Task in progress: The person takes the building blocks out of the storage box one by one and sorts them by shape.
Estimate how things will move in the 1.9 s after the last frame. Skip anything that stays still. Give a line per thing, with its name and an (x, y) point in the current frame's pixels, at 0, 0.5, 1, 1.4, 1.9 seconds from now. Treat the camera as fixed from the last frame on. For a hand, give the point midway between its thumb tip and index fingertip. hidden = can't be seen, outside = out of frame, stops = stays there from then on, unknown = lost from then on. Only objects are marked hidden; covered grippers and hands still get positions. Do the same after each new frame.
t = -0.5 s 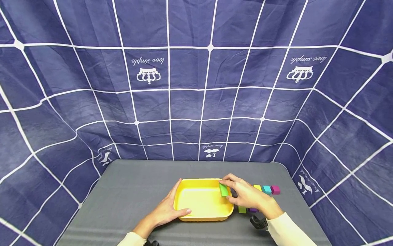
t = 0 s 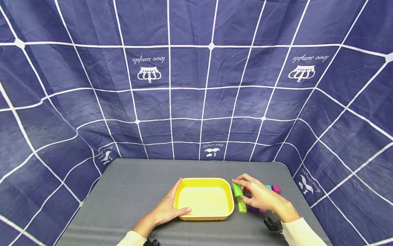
green rectangular block: (238, 189) (253, 191) (269, 196) (277, 199) (281, 203)
right hand: (236, 191) (253, 194) (268, 199) (277, 203) (281, 208)

